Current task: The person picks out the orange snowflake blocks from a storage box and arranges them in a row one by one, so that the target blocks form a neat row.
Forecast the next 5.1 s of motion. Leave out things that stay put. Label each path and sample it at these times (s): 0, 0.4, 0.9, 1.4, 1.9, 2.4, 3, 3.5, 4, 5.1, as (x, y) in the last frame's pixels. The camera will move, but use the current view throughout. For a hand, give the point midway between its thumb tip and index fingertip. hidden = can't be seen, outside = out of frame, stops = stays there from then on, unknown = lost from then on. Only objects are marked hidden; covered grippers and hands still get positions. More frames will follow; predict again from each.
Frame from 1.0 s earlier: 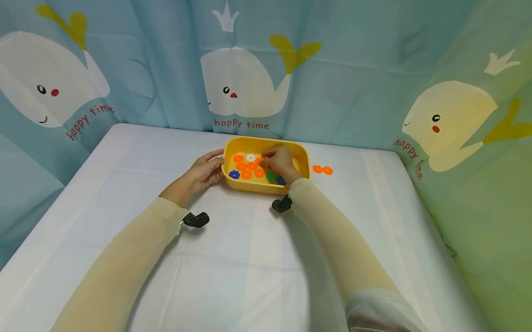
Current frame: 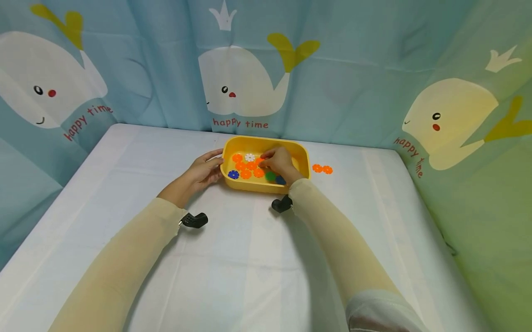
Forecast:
orange snowflake block: (260, 161) (260, 160) (261, 160) (261, 159) (262, 159) (263, 160) (265, 161) (268, 160) (272, 160) (282, 160)
right hand: (271, 162) (272, 160) (271, 159) (272, 158) (272, 157) (272, 157) (275, 158) (279, 157) (284, 158) (294, 159)

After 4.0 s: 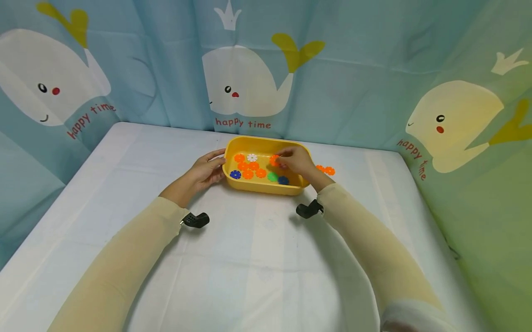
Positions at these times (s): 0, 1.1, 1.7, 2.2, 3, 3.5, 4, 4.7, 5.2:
orange snowflake block: (274, 160) (284, 161) (294, 158) (303, 158) (311, 158) (318, 157) (326, 158) (335, 162) (338, 165)
right hand: (286, 158) (296, 159) (307, 157) (314, 155) (324, 156) (330, 155) (339, 157) (347, 162) (351, 164)

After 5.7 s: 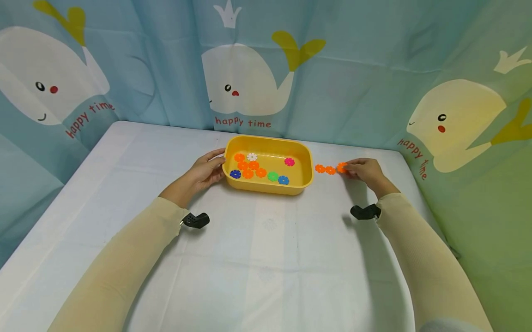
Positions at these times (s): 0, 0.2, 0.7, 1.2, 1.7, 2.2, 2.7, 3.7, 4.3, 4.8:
right hand: (355, 166) (355, 167) (355, 168) (355, 169) (355, 165) (334, 149) (300, 149) (273, 166) (270, 171) (270, 172)

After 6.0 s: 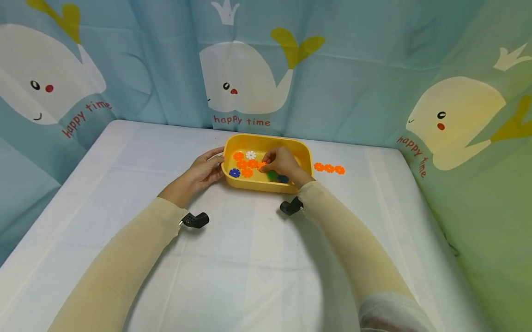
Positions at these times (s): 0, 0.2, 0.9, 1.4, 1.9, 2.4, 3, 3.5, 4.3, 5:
orange snowflake block: (262, 167) (262, 166) (264, 164) (269, 164) (273, 165) (281, 165) (290, 160) (300, 158) (320, 156) (336, 160)
right hand: (272, 167) (273, 166) (275, 163) (280, 163) (285, 163) (292, 162) (302, 159) (311, 155) (331, 154) (349, 158)

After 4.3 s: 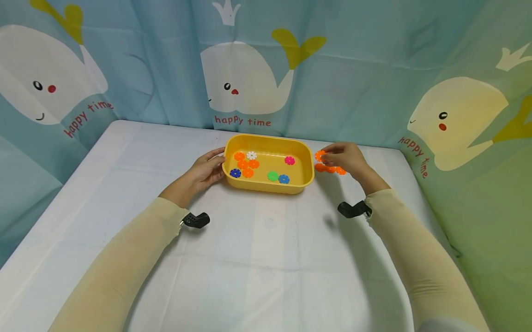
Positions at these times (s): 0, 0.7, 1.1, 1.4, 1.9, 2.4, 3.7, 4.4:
orange snowflake block: (321, 156) (337, 160) (345, 162) (350, 165) (351, 168) (351, 170) (351, 171) hidden
right hand: (332, 154) (350, 159) (357, 162) (362, 163) (364, 166) (364, 168) (360, 164) (322, 148)

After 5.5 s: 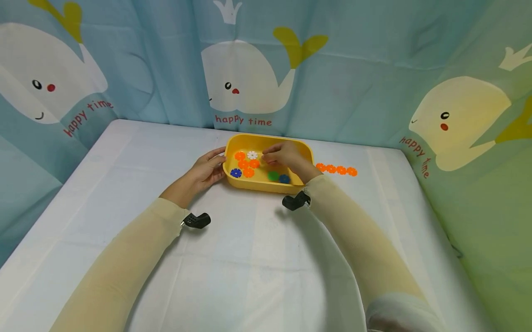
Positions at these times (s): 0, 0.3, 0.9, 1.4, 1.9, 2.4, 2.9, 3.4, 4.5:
orange snowflake block: (254, 164) (254, 164) (253, 164) (254, 164) (254, 164) (256, 162) (259, 162) (262, 162) (276, 164)
right hand: (273, 156) (269, 159) (265, 162) (265, 163) (266, 163) (267, 161) (268, 161) (273, 161) (288, 162)

